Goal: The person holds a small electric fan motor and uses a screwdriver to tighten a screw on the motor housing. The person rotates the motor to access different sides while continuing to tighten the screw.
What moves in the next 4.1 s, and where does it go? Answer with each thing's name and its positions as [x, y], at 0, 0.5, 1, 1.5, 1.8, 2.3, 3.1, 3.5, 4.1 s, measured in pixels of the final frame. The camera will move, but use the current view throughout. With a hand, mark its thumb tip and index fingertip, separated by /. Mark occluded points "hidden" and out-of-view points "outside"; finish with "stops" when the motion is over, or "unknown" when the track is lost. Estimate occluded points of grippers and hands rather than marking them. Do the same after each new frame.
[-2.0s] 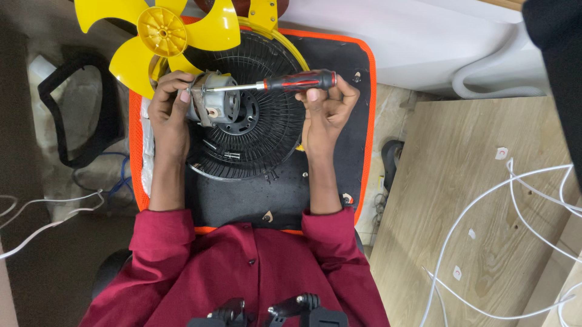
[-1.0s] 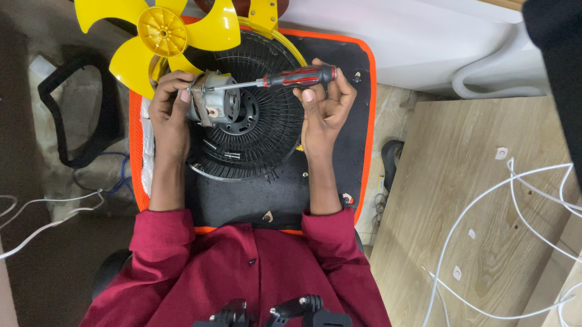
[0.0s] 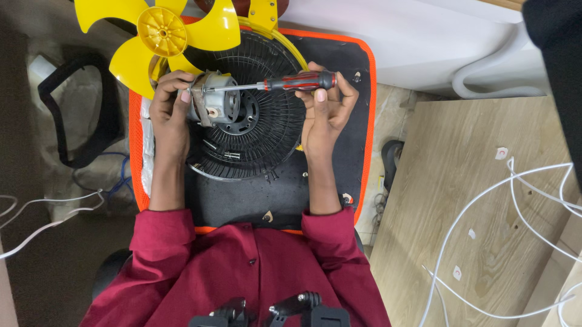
right hand: [319, 93]/[335, 76] [312, 93]/[338, 80] stops

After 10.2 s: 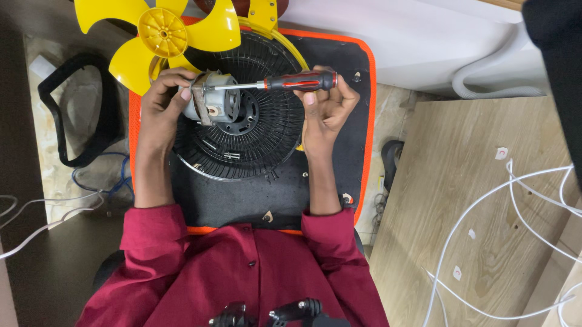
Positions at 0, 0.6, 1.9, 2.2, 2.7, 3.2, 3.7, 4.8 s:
red and black screwdriver: [277, 84] [277, 84] [277, 82] [277, 84] [276, 92] [275, 94] [273, 94] [278, 104]
right hand: [308, 97]/[337, 80] [306, 93]/[339, 75] [306, 89]/[313, 70] [307, 89]/[307, 74] [300, 105]/[302, 81] [298, 107]/[310, 85] [302, 105]/[306, 85] [306, 121]/[316, 102]

